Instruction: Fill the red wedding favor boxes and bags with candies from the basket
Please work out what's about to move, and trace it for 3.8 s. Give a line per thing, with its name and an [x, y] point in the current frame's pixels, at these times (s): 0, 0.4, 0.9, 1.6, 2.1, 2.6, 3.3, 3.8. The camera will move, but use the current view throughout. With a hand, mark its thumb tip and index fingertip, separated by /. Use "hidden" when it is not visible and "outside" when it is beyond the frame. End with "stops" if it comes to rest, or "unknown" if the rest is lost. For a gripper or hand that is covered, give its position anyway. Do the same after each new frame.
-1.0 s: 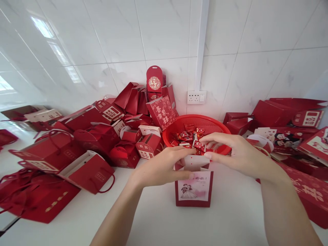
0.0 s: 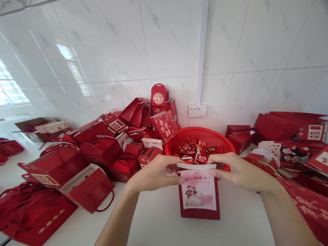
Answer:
red favor bag with pink bride-and-groom picture: [199, 191] [200, 187] [201, 179] [199, 182] [199, 179] [199, 181] [201, 184] [201, 183]
left hand: [188, 180]/[189, 174] [187, 158]/[187, 160] [191, 154]/[191, 151] [188, 152]/[186, 156] [194, 157]/[188, 148] [190, 154]/[188, 145] [190, 155]/[189, 147] [193, 157]/[186, 147]
right hand: [206, 169]/[212, 176] [212, 157]/[214, 163] [213, 150]/[216, 157] [214, 159]/[212, 158] [211, 155]/[219, 160] [211, 157]/[220, 160] [220, 160]/[220, 161] [216, 157]/[221, 162]

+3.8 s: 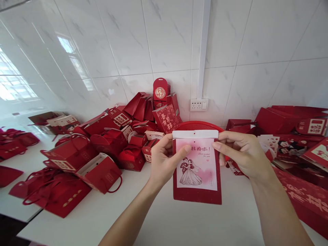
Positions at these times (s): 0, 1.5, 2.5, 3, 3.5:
red favor bag with pink bride-and-groom picture: [197, 167] [197, 178] [197, 167] [191, 161] [197, 160]
left hand: [191, 146]/[185, 137] [190, 150]/[184, 150] [187, 143]/[187, 144] [181, 140]/[181, 145] [183, 142]/[184, 139]
right hand: [210, 145]/[215, 150] [204, 151]/[205, 149] [205, 144]/[206, 146] [205, 146]/[207, 147] [208, 141]/[211, 149]

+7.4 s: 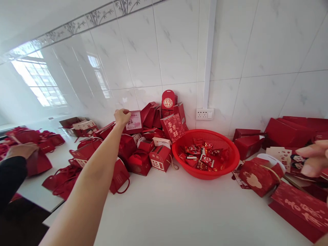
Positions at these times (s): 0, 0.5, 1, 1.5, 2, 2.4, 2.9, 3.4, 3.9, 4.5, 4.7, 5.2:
red floral favor bag with gold characters: [301, 208] [301, 208] [301, 208] [301, 208] [301, 208] outside outside [302, 210] [211, 201] [205, 201] [206, 203] [205, 205]

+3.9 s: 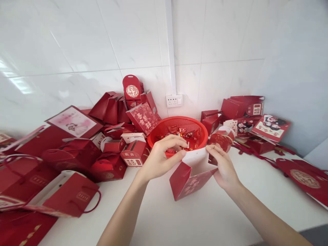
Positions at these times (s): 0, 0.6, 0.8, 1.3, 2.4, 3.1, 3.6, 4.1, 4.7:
left hand: [186, 151]/[188, 151] [179, 171]/[183, 165] [180, 174]/[192, 156] [173, 145]/[176, 143] [179, 134]/[177, 137] [179, 131]/[175, 140] [172, 142]/[173, 144] [171, 149]/[176, 144] [176, 143]/[176, 142]
right hand: [205, 145]/[207, 152] [196, 132]/[197, 135] [191, 126]/[192, 130] [184, 133]/[185, 133] [184, 137]/[180, 130] [187, 123]/[187, 126] [188, 122]/[189, 126] [189, 125]/[189, 125] [189, 125]/[190, 125]

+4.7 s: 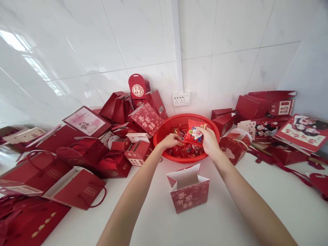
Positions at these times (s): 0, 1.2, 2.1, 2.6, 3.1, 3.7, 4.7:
large red snack packet with colorful print: [196, 133] [196, 132] [195, 129] [220, 130] [228, 129] [227, 130] [188, 150]
small red candy packets: [179, 143] [173, 136] [171, 135] [169, 169] [170, 173] hidden hidden
left hand: [181, 145]/[181, 143] [175, 127]/[174, 129] [170, 122]/[171, 124] [182, 167]/[185, 161] [183, 161]/[184, 158] [199, 164]/[198, 162] [178, 175]/[186, 169]
right hand: [195, 127]/[196, 127] [194, 124]/[196, 126] [193, 124]/[195, 123] [217, 124]/[220, 120] [224, 123]/[231, 121] [224, 125]/[231, 123] [187, 144]/[189, 140]

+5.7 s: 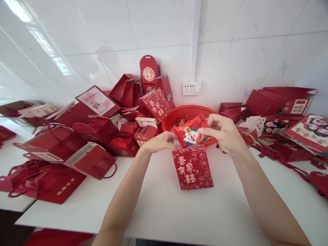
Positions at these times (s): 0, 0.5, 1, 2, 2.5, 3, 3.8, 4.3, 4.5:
large red snack packet with colorful print: [192, 133] [194, 142] [193, 136] [197, 136] [197, 138] [196, 140] [206, 121] [204, 124] [203, 124]
left hand: [177, 150]/[184, 147] [183, 155]/[188, 151] [190, 145]/[190, 148] [191, 151]/[194, 149] [193, 143]/[194, 146] [194, 145]/[191, 152] [193, 150]/[194, 152] [193, 157]/[193, 153] [193, 156]/[192, 150]
right hand: [197, 129]/[212, 129] [200, 139]/[194, 126] [195, 130]/[200, 128] [199, 127]/[202, 127] [198, 129]/[195, 124] [198, 128]/[193, 127] [209, 113]/[209, 115] stops

